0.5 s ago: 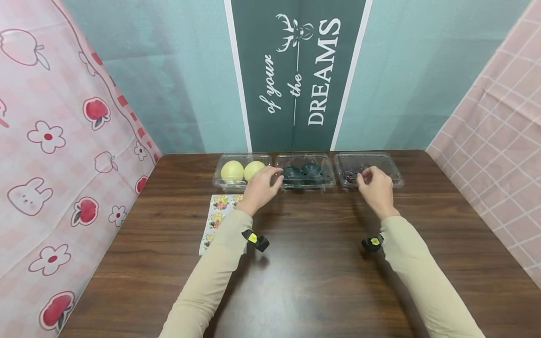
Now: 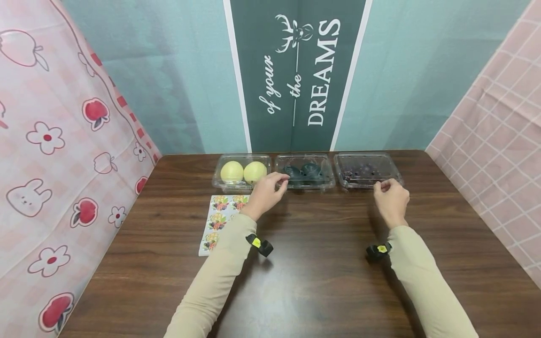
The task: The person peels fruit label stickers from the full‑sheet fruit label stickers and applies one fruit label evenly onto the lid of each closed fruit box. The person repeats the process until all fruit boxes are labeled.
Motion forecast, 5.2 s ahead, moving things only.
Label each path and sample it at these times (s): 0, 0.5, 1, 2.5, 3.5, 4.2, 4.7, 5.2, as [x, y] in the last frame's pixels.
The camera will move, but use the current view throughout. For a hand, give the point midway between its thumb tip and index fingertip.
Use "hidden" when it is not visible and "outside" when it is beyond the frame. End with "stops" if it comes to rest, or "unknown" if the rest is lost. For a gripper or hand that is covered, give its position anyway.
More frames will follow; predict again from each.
clear plastic box of grapes: [368, 170] [368, 170] [368, 170] [372, 180] [374, 182] [376, 189] [378, 195] [378, 196]
left hand: [293, 180] [293, 182] [298, 186] [339, 206] [352, 195] [354, 203] [355, 209] [351, 200]
right hand: [388, 186] [399, 191] [408, 187] [414, 197] [420, 194] [423, 201] [425, 203] [424, 197]

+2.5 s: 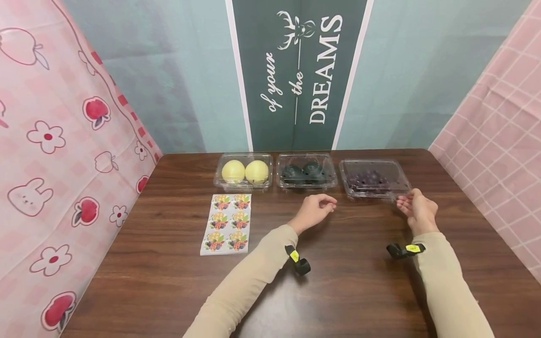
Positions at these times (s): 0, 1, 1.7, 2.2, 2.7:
clear plastic box of grapes: [375, 178] [377, 180] [379, 188] [381, 194] [381, 194]
left hand: [342, 205] [355, 193] [357, 202] [357, 208] [354, 199]
right hand: [417, 196] [424, 192] [427, 199] [429, 201] [428, 196]

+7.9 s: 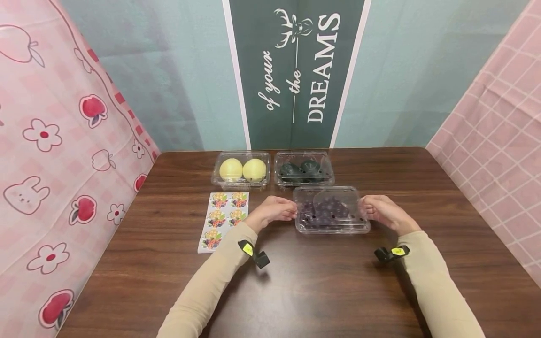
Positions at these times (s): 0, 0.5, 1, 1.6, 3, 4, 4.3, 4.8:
clear plastic box of grapes: [330, 209] [324, 208] [318, 209] [313, 209] stops
left hand: [302, 209] [295, 209] [289, 209] [284, 208] [252, 196] [214, 198] [215, 199] [220, 199]
right hand: [370, 206] [362, 205] [356, 205] [350, 204] [347, 195] [349, 191] [354, 189] [356, 187]

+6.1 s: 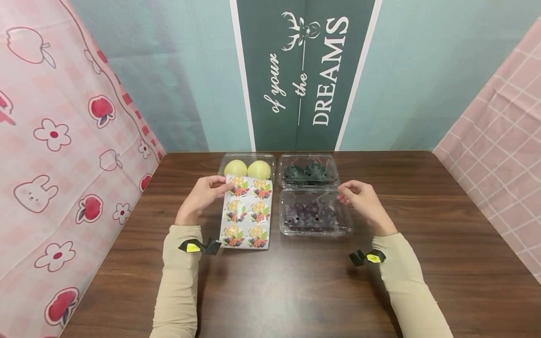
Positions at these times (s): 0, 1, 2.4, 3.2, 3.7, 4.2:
sheet of fruit label stickers: [248, 212] [261, 194] [256, 198] [253, 199] [251, 203] [253, 212]
single fruit label sticker: [263, 189] [278, 180] [273, 184] [273, 191] [272, 194] [273, 199]
left hand: [236, 185] [251, 180] [259, 187] [264, 192] [268, 194] [268, 198]
right hand: [347, 190] [306, 188] [290, 185] [283, 187] stops

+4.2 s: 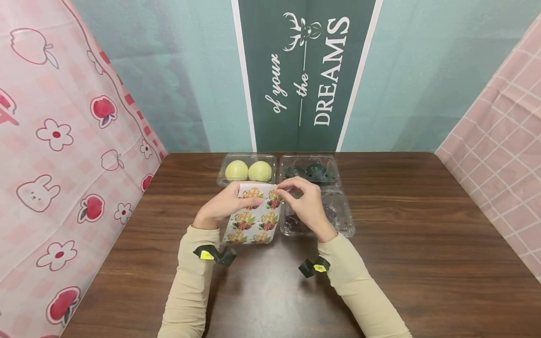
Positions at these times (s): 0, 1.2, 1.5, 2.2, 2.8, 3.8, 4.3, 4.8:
sheet of fruit label stickers: [254, 212] [251, 206] [251, 208] [247, 202] [248, 206] [246, 199] [244, 214] [231, 226]
single fruit label sticker: [274, 199] [271, 200] [269, 201] [267, 198] [269, 195] [275, 189] [289, 177] [289, 176]
left hand: [269, 198] [262, 185] [261, 185] [253, 184] [250, 184] [244, 183] [236, 186] [223, 200]
right hand: [282, 190] [283, 195] [282, 196] [281, 195] [283, 194] [290, 189] [303, 179] [304, 179]

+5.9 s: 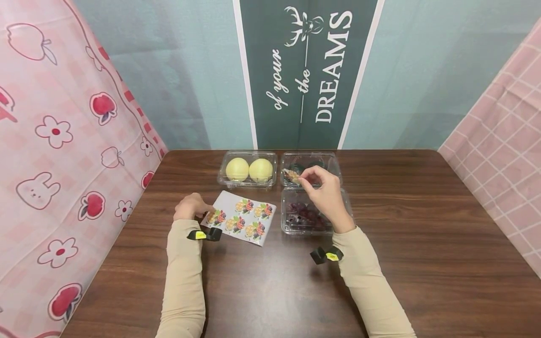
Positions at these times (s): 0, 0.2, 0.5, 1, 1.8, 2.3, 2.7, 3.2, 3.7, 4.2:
single fruit label sticker: [292, 176] [292, 176] [294, 176] [297, 177] [296, 187] [297, 188] [297, 187] [299, 183] [302, 183] [307, 184]
left hand: [212, 214] [213, 208] [225, 199] [263, 189] [288, 183] [291, 185] [292, 188] [293, 186] [296, 185] [300, 185]
right hand: [307, 179] [307, 180] [308, 180] [311, 181] [308, 185] [307, 186] [308, 184] [315, 182] [318, 184] [323, 183]

